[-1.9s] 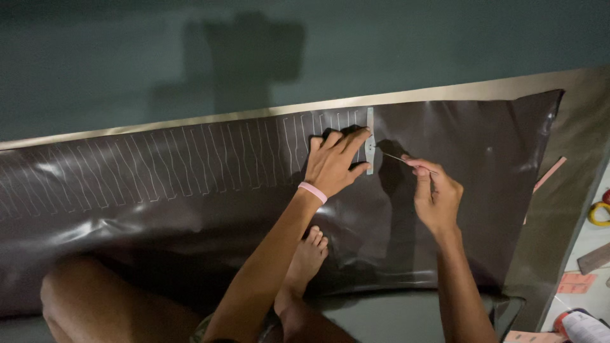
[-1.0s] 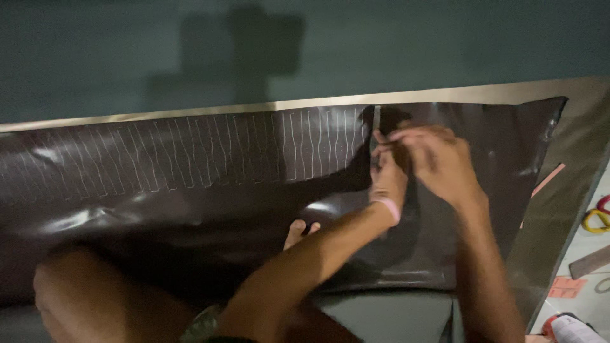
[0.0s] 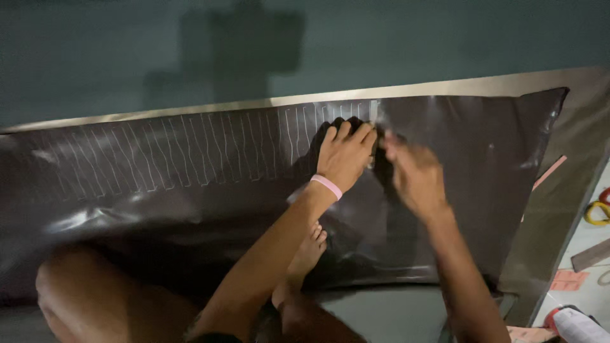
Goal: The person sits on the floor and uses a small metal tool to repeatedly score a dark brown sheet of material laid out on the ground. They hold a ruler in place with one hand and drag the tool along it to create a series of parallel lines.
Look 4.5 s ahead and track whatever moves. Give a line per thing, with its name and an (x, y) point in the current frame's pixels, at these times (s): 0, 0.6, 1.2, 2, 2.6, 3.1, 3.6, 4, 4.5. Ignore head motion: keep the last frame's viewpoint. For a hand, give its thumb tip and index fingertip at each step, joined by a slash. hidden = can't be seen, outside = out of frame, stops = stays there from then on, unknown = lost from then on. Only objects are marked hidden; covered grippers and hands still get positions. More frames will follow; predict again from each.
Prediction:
light grey tapered template strip: (374, 135) (368, 135) (370, 137) (365, 153) (365, 153) (353, 148) (339, 149) (337, 146) (333, 144)
thin metal scoring tool: hidden (396, 164) (423, 158) hidden hidden hidden hidden hidden hidden
left hand: (358, 155)/(370, 133) (366, 159)/(368, 130) (367, 164)/(366, 138) (333, 174)/(333, 158) (355, 211)/(352, 200) (386, 259)/(390, 249) (327, 183)/(317, 175) (330, 176)/(331, 134) (328, 177)/(333, 133)
right hand: (396, 155)/(389, 142) (401, 172)/(393, 166) (434, 168)/(425, 162) (425, 243)/(435, 244) (400, 199)/(413, 191) (354, 174)/(370, 144) (337, 178)/(345, 143) (331, 177)/(342, 142) (330, 174)/(340, 141)

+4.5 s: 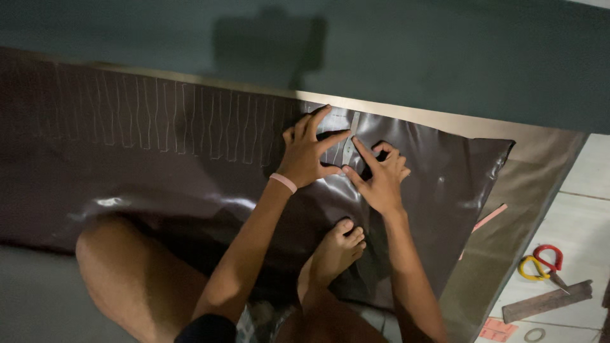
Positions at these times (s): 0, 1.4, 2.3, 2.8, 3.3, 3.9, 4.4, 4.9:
thin metal scoring tool: hidden hidden hidden hidden (365, 204) (374, 167) (393, 159) (401, 163)
left hand: (340, 176)/(350, 136) (344, 177)/(363, 143) (391, 183)/(379, 160) (366, 150)/(365, 139) (342, 173)/(353, 128) (340, 177)/(352, 130) (341, 179)/(353, 132) (349, 177)/(360, 133)
right hand: (342, 173)/(355, 145) (391, 146)/(383, 137) (355, 183)/(345, 181) (388, 135)/(376, 123) (365, 205)/(354, 192) (376, 170)/(370, 163) (402, 160)/(392, 155) (412, 163)/(402, 159)

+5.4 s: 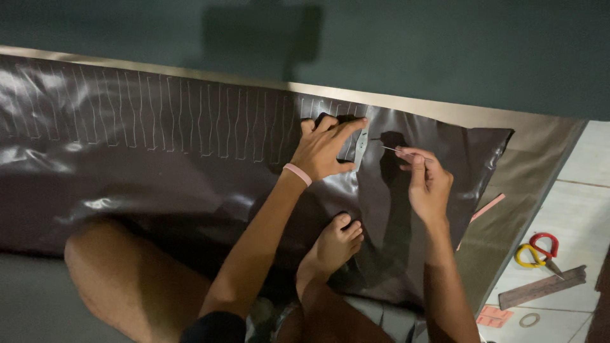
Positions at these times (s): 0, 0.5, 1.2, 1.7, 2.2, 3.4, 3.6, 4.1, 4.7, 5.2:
light grey tapered template strip: (362, 140) (368, 135) (364, 138) (365, 136) (362, 139) (375, 141) (375, 141) (381, 140) (379, 139) (376, 138)
thin metal scoring tool: (407, 153) (406, 135) hidden hidden (388, 175) (412, 155) (415, 156) (413, 141) (410, 122) (390, 181)
left hand: (353, 170)/(363, 124) (368, 146)/(372, 131) (355, 164)/(373, 137) (352, 158)/(367, 124) (353, 160)/(366, 120) (368, 169)/(379, 124) (368, 169)/(379, 123) (374, 169)/(380, 156) (368, 158)/(378, 137) (366, 161)/(380, 126)
right hand: (417, 153)/(405, 150) (423, 137)/(413, 132) (387, 131)/(381, 119) (384, 169)/(372, 152) (386, 178)/(379, 172) (422, 155)/(415, 151) (424, 157)/(416, 153) (379, 171)/(374, 164) (409, 131)/(402, 121) (391, 187)/(385, 179)

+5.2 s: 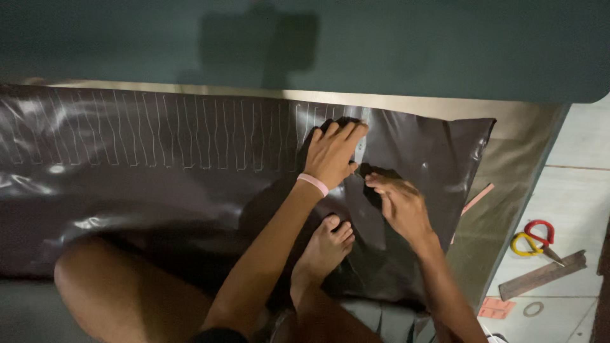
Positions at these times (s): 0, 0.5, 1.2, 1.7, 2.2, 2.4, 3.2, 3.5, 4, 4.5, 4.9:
light grey tapered template strip: (362, 142) (360, 144) (371, 145) (371, 144) (376, 146) (376, 148) (376, 143) (377, 141) (374, 140) (375, 142) (383, 143)
thin metal scoring tool: (379, 184) (382, 159) (408, 157) (412, 159) hidden hidden hidden hidden (392, 179) (398, 155) (415, 161)
left hand: (355, 165)/(365, 130) (353, 166)/(363, 130) (364, 171)/(372, 132) (365, 173)/(372, 137) (387, 170)/(383, 150) (403, 181)/(394, 159) (401, 155)/(379, 134) (365, 160)/(373, 136) (365, 165)/(375, 127) (368, 165)/(378, 123) (378, 169)/(387, 124)
right hand: (381, 190)/(375, 182) (389, 163)/(380, 155) (417, 156)/(409, 152) (421, 159)/(414, 154) (384, 169)/(373, 157) (373, 174)/(364, 170) (409, 123)/(404, 115) (399, 168)/(392, 149) (398, 185)/(391, 180) (405, 159)/(398, 154) (429, 166)/(421, 161)

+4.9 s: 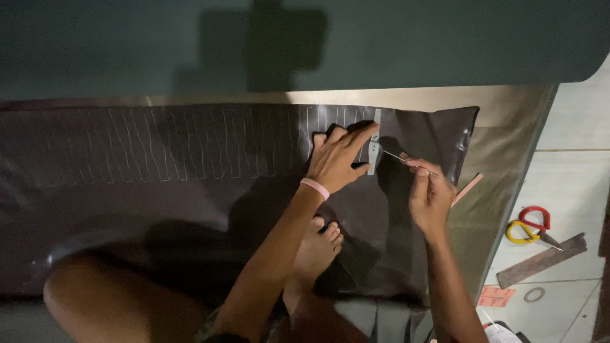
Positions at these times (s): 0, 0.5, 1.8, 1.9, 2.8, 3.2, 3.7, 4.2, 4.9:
light grey tapered template strip: (375, 143) (372, 143) (385, 149) (385, 150) (377, 146) (380, 145) (380, 145) (388, 144) (388, 145)
thin metal scoring tool: (406, 161) (412, 163) hidden hidden (392, 192) (403, 168) (404, 158) (426, 165) (428, 169)
left hand: (369, 169)/(378, 124) (366, 170)/(375, 127) (388, 188)/(393, 168) (381, 178)/(390, 160) (371, 166)/(380, 128) (372, 167)/(381, 128) (372, 169)/(380, 127) (382, 170)/(392, 128) (384, 171)/(392, 130)
right hand: (420, 166)/(412, 161) (424, 167)/(417, 161) (385, 180)/(375, 174) (391, 172)/(380, 164) (397, 200)/(389, 190) (403, 173)/(398, 167) (408, 162)/(403, 155) (438, 169)/(429, 163) (440, 173)/(431, 168)

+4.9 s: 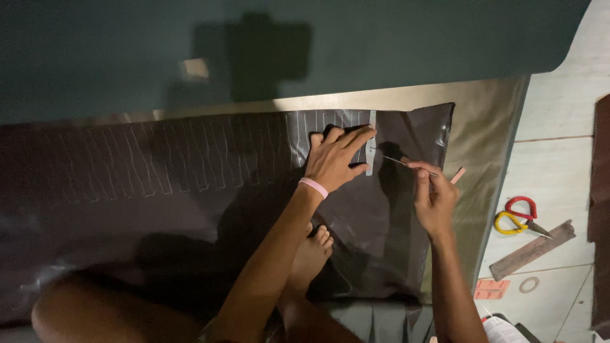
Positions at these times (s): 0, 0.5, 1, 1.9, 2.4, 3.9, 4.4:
light grey tapered template strip: (371, 144) (375, 146) (374, 147) (371, 145) (371, 147) (382, 146) (383, 147)
thin metal scoring tool: (410, 166) hidden hidden (393, 187) (395, 163) (425, 160) hidden
left hand: (367, 169)/(374, 129) (396, 175)/(394, 150) (367, 168)/(379, 147) (365, 165)/(376, 132) (366, 169)/(374, 126) (373, 168)/(381, 135) (457, 183)/(405, 138)
right hand: (421, 170)/(413, 165) (390, 187)/(369, 171) (390, 149)/(384, 134) (397, 193)/(390, 183) (400, 164)/(393, 158) (441, 162)/(432, 157) (389, 178)/(378, 170)

